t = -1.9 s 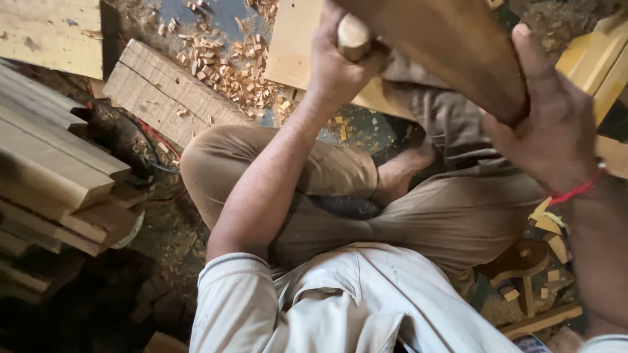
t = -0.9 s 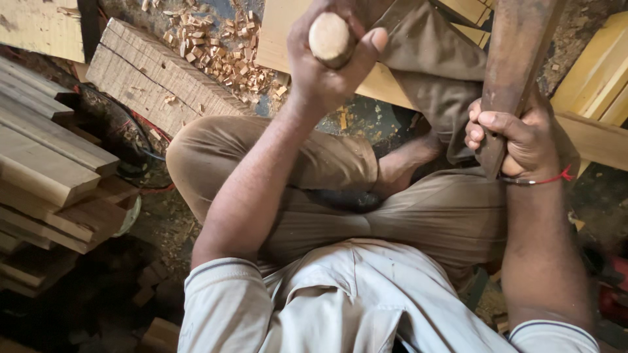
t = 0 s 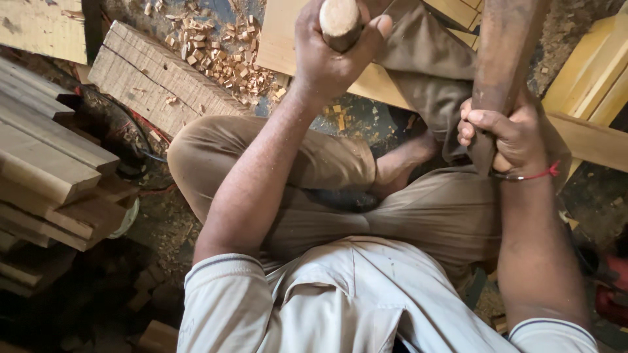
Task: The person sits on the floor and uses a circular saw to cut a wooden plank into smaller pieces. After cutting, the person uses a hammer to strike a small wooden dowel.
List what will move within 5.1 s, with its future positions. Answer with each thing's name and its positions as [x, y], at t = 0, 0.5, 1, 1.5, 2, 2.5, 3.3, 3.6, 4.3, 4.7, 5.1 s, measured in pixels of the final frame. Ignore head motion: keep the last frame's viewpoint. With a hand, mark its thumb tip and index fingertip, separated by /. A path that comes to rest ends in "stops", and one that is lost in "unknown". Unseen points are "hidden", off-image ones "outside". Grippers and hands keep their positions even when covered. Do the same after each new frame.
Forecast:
heavy wooden mallet: [506, 54] [582, 45] [425, 22] [550, 27] [431, 21] [420, 27] [443, 29] [504, 48] [516, 100] [482, 96] [476, 84]
wooden-handled chisel: [341, 24] [349, 25] [347, 26] [345, 26] [342, 41] [348, 37] [358, 32] [387, 78] [452, 136] [429, 135] [416, 129]
left hand: [385, 22]/[365, 29] [386, 29]/[368, 25] [381, 41]/[383, 37] [383, 26]/[365, 15] [387, 44]/[382, 32] [385, 48]/[386, 42] [391, 50]/[387, 14] [416, 40]/[410, 43] [364, 25]/[345, 14] [359, 16]/[346, 5] [359, 3]/outside
right hand: [473, 113]/[480, 88] [514, 98]/[548, 51] [530, 76]/[542, 16] [542, 87]/[565, 10] [547, 83]/[556, 5] [539, 86]/[539, 20] [505, 131]/[547, 42] [431, 184]/[420, 134] [461, 188]/[433, 170] [444, 184]/[422, 162] [431, 181]/[416, 159]

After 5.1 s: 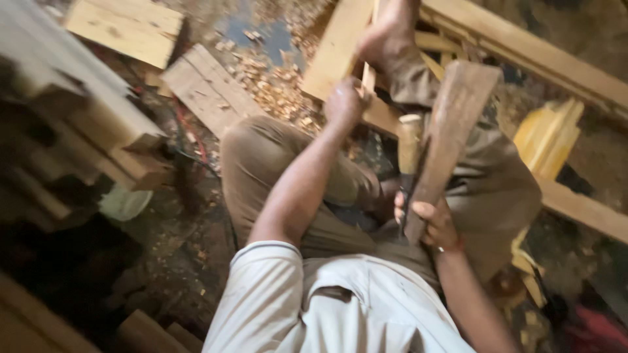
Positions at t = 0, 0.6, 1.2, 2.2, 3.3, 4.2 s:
heavy wooden mallet: [449, 137] [453, 92] [455, 139] [492, 126] [532, 162] [495, 115]
wooden-handled chisel: [408, 167] [399, 75] [424, 101] [423, 112] [427, 100] [434, 101]
thin pale wooden slat: [372, 57] [353, 93] stops
left hand: [371, 89]/[361, 85] [425, 78]/[413, 55] [434, 116]/[433, 91] [428, 130]/[431, 101] [437, 113]/[444, 105] [441, 120]/[436, 96]
right hand: [419, 207]/[406, 193] [407, 151]/[416, 130] [437, 152]/[436, 143] [480, 179]/[512, 150] [500, 184]/[511, 180] [486, 161]/[501, 144]

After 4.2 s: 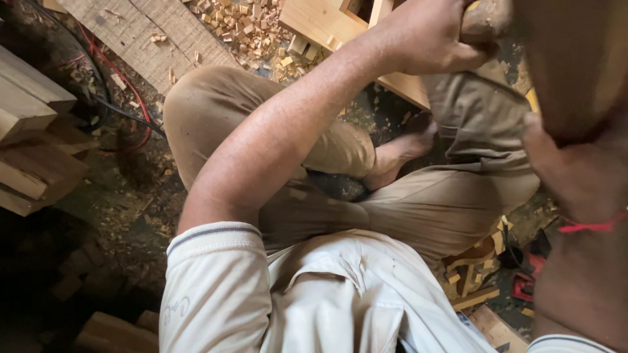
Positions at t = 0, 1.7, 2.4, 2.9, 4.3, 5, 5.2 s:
heavy wooden mallet: [574, 64] [598, 126] [556, 68] [556, 66] outside [509, 61] [584, 77]
wooden-handled chisel: [483, 22] [496, 40] [479, 39] hidden [471, 39] [466, 38] [465, 38]
left hand: [487, 56]/[486, 12] [487, 69]/[515, 14] [484, 73]/[519, 13] [493, 72]/[506, 32] [465, 66]/[485, 23] [464, 67]/[492, 25] [462, 71]/[487, 27]
right hand: [536, 128]/[567, 108] [550, 142]/[562, 131] [534, 143]/[594, 105] [544, 141]/[551, 134] [561, 146]/[600, 122] [528, 144]/[590, 109] [526, 153]/[616, 117]

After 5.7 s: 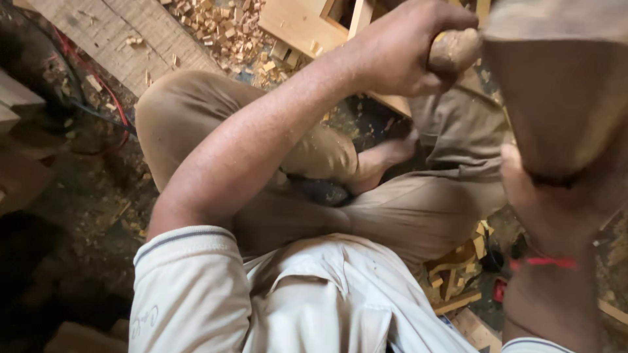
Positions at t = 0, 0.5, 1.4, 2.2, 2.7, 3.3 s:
heavy wooden mallet: [554, 83] [511, 73] [499, 71] [513, 69] [482, 61] [439, 135]
wooden-handled chisel: [453, 52] [447, 67] hidden [426, 35] [415, 76] [406, 112]
left hand: [447, 84]/[468, 47] [448, 82]/[481, 48] [444, 84]/[478, 31] [444, 71]/[469, 20] [432, 74]/[457, 29] [421, 90]/[406, 65]
right hand: [509, 168]/[579, 127] [493, 156]/[574, 116] [489, 148]/[566, 114] [488, 151]/[580, 113] [479, 147]/[555, 98] [427, 175]/[401, 136]

